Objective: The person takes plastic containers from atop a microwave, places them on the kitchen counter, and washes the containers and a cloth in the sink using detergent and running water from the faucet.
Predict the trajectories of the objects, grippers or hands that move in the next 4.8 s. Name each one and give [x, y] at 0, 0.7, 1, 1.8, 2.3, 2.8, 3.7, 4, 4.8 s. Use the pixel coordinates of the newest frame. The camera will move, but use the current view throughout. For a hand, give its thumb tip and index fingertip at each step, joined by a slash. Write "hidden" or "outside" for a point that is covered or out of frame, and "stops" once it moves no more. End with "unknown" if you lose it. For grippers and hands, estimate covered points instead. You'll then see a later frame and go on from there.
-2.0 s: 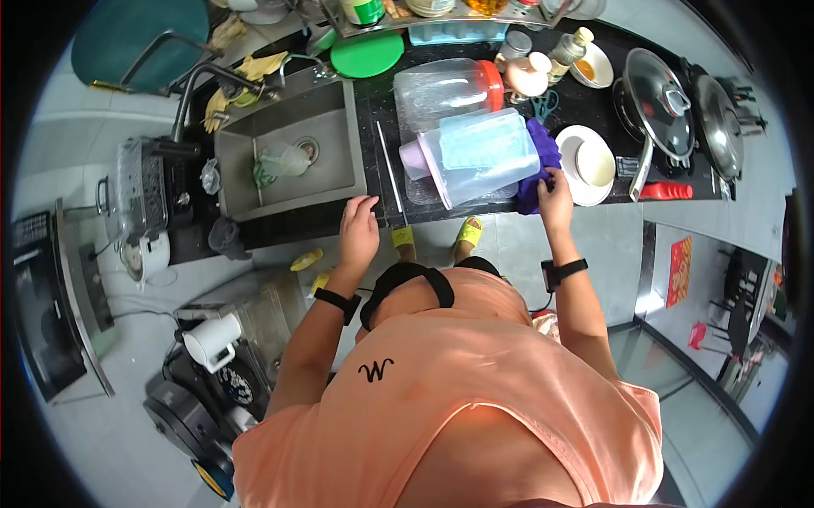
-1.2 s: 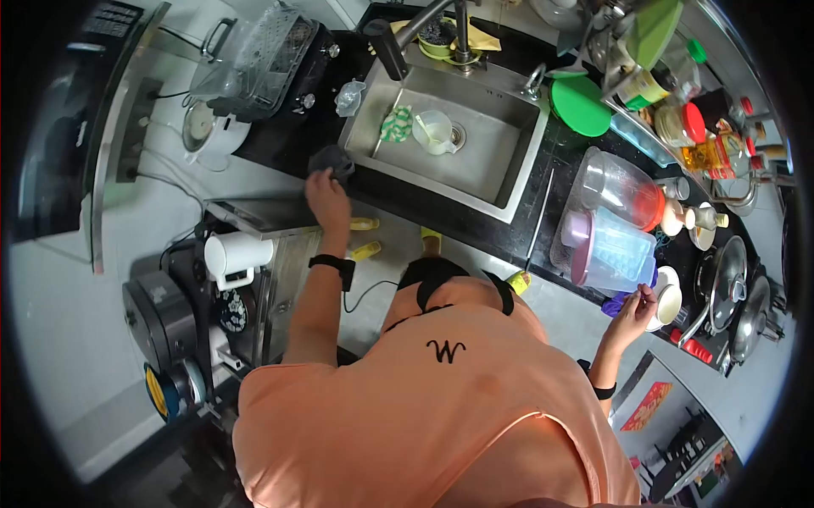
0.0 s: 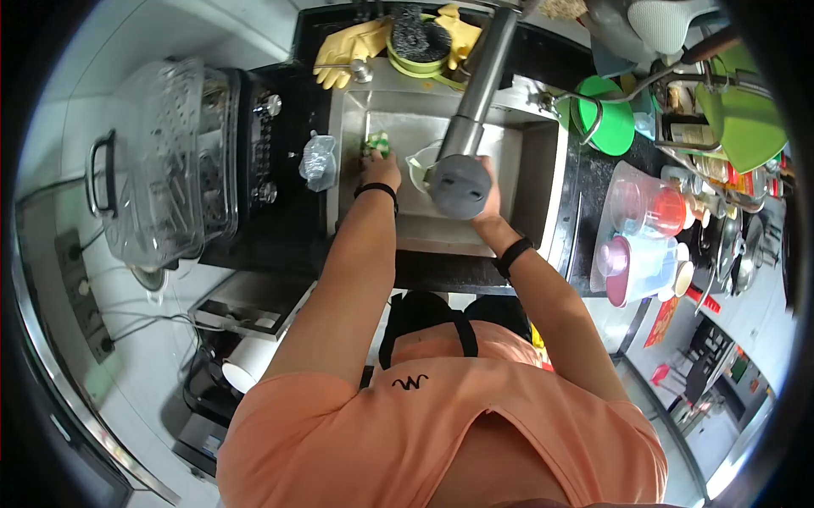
green and white dishcloth: [376, 146] [401, 215] [399, 208] [434, 152] [452, 175] [459, 190] [439, 169] [425, 167] hidden
light green spoon: [418, 165] hidden hidden [467, 183] [468, 205] [461, 171] [494, 165] stops
clear plastic measuring cup: [426, 169] [426, 169] [426, 169] [426, 169] [426, 169] [426, 169] [424, 165] [425, 172] [411, 185]
left hand: [390, 160]/[385, 152] [389, 209]/[387, 206] [376, 211]/[376, 201] [443, 158]/[426, 142] [456, 173]/[459, 165] [470, 195]/[462, 181] [435, 176]/[439, 172] [429, 186]/[433, 180] [441, 203]/[435, 199]
right hand: [451, 170]/[452, 163] [421, 161]/[423, 156] [420, 160]/[426, 157] [485, 189]/[485, 197] [460, 205]/[465, 196] [475, 199]/[485, 201] [457, 194]/[463, 172] [441, 200]/[444, 195] [440, 202]/[447, 199]

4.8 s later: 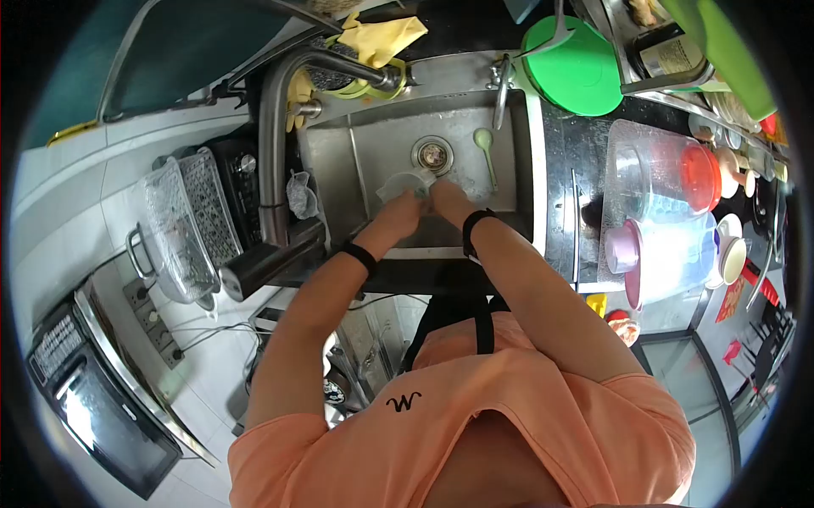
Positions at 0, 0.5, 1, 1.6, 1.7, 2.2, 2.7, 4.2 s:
green and white dishcloth: hidden hidden [391, 189] [397, 181] [399, 184] [357, 179] [398, 177] [416, 191]
clear plastic measuring cup: [407, 188] [414, 183] [417, 187] [421, 187] [422, 187] [415, 187] [420, 188] [444, 173]
left hand: [420, 209]/[415, 204] [419, 197]/[421, 187] [389, 197]/[380, 185] [388, 188]/[383, 177] [386, 186]/[385, 178] [358, 178]/[354, 166] [387, 177]/[388, 171] [406, 181]/[424, 168]

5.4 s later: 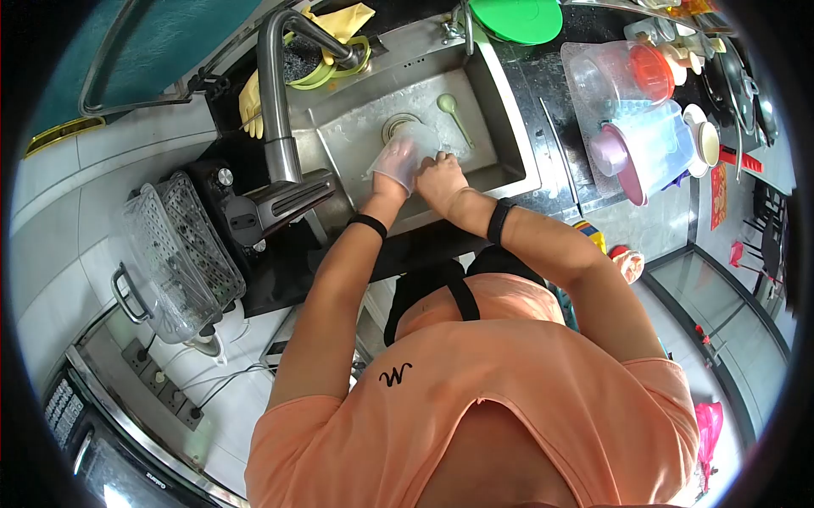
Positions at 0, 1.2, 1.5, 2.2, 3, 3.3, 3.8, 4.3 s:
green and white dishcloth: hidden [431, 202] [420, 203] [395, 205] [413, 175] [379, 176] [384, 198] [366, 192]
clear plastic measuring cup: [404, 154] [442, 174] [443, 172] [441, 167] [419, 151] [407, 157] [396, 150] [380, 156]
left hand: [415, 154]/[413, 140] [445, 182]/[461, 168] [430, 183]/[445, 171] [393, 195]/[406, 182] [398, 140]/[392, 128] [373, 150]/[385, 146] [381, 171]/[403, 161] [352, 168]/[347, 155]
right hand: [431, 183]/[432, 178] [431, 140]/[436, 133] [431, 147]/[439, 142] [432, 144]/[439, 138] [436, 148]/[446, 129] [438, 152]/[440, 146] [430, 135]/[427, 137] [399, 128]/[389, 110]

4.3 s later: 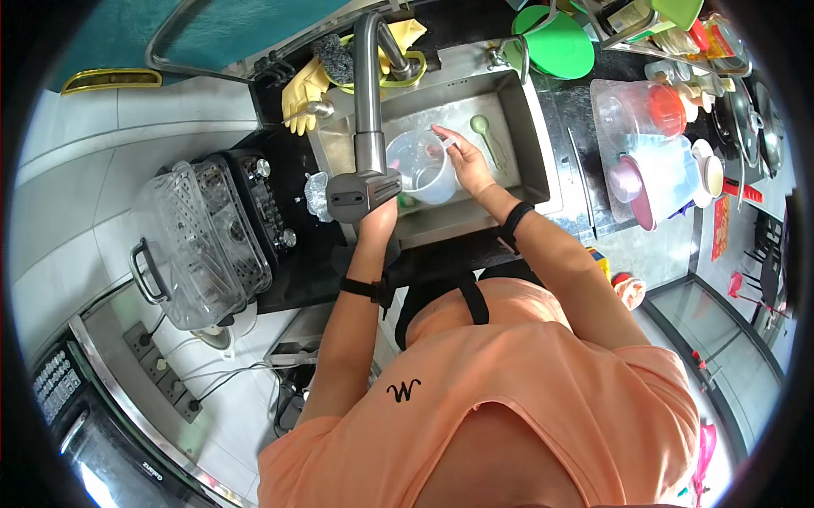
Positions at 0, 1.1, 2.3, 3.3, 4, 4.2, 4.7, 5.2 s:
green and white dishcloth: [404, 199] hidden hidden hidden [406, 190] [400, 186] [414, 176] [474, 169]
clear plastic measuring cup: [422, 166] [419, 192] [419, 171] [422, 183] [483, 151] [495, 150] [485, 161] [460, 184]
left hand: [393, 175]/[390, 162] [415, 224]/[400, 219] [420, 201]/[403, 197] [373, 195]/[386, 174] [411, 175]/[408, 155] [416, 179]/[403, 162] [409, 167]/[409, 157] [462, 167]/[476, 154]
right hand: [443, 143]/[436, 125] [437, 55]/[440, 52] [442, 58]/[453, 62] [458, 115]/[453, 109] [503, 160]/[512, 128] [499, 179]/[523, 124] [510, 160]/[511, 127] [486, 173]/[477, 140]

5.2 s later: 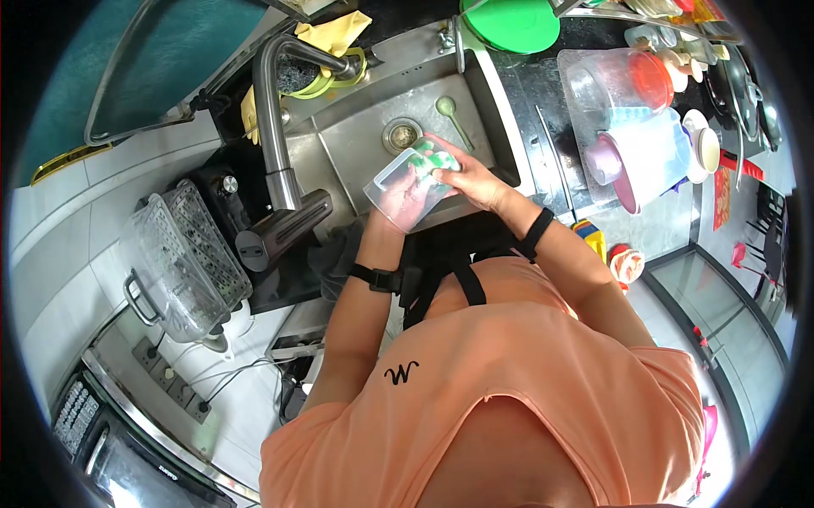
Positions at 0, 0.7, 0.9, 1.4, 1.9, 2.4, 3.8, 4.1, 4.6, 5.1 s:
green and white dishcloth: [431, 161] [435, 170] [432, 162] [423, 177] [356, 193] [407, 154] [360, 190] stops
clear plastic measuring cup: [410, 184] [412, 186] [420, 180] [427, 169] [438, 153] [410, 172] [428, 172] [421, 174] stops
left hand: [410, 166]/[425, 149] [429, 170]/[432, 155] [451, 179]/[448, 161] [406, 168]/[422, 149] [339, 187]/[350, 174] [399, 162]/[393, 151] [409, 172]/[402, 179] [409, 187]/[395, 185] [513, 244]/[503, 203] [497, 238]/[503, 200]
right hand: [434, 171]/[427, 134] [440, 162]/[430, 139] [444, 160]/[435, 132] [449, 164]/[444, 113] [450, 179]/[478, 99] [424, 196]/[419, 128] [458, 185]/[459, 172] [523, 234]/[521, 226] [591, 276]/[588, 276] [598, 259]/[594, 259]

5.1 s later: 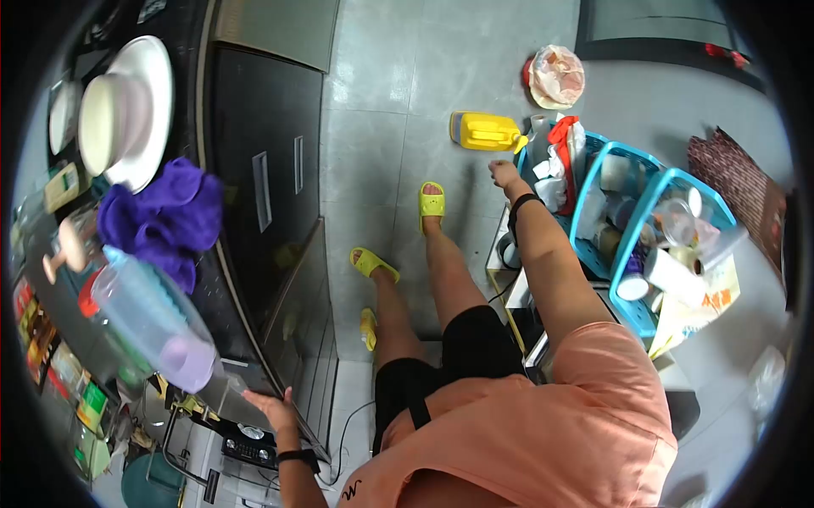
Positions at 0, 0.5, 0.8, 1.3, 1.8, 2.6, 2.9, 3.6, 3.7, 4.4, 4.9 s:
clear plastic measuring cup: [243, 384] [243, 384] [243, 384] [243, 384] [243, 384] [243, 384] [243, 384] [243, 384] [243, 384] [251, 371] [256, 362]
yellow detergent pump jug: [487, 132] [486, 132] [494, 175] [326, 418] [224, 432] [223, 464] stops
silver scouring pad: [250, 430] [250, 430] [250, 430] [250, 430] [246, 429] [197, 451] [185, 458] [193, 472] [192, 471] [208, 452] [251, 426]
left hand: [288, 387]/[245, 388] [287, 390]/[244, 386] [285, 388]/[244, 387] [277, 379]/[241, 386] [251, 432]/[238, 432] [194, 460]/[186, 445] [191, 462]/[178, 454] [196, 480]/[184, 470] [195, 479]/[183, 469] [210, 461]/[200, 452] [247, 434]/[239, 428]
right hand: [487, 159]/[487, 159] [504, 132]/[502, 133] [507, 195]/[506, 186] outside/[306, 497] [218, 480]/[206, 470] [204, 496]/[193, 485] [205, 490]/[189, 482] [207, 488]/[181, 489] [207, 488]/[181, 490] [216, 500]/[197, 505] [247, 373]/[240, 356]

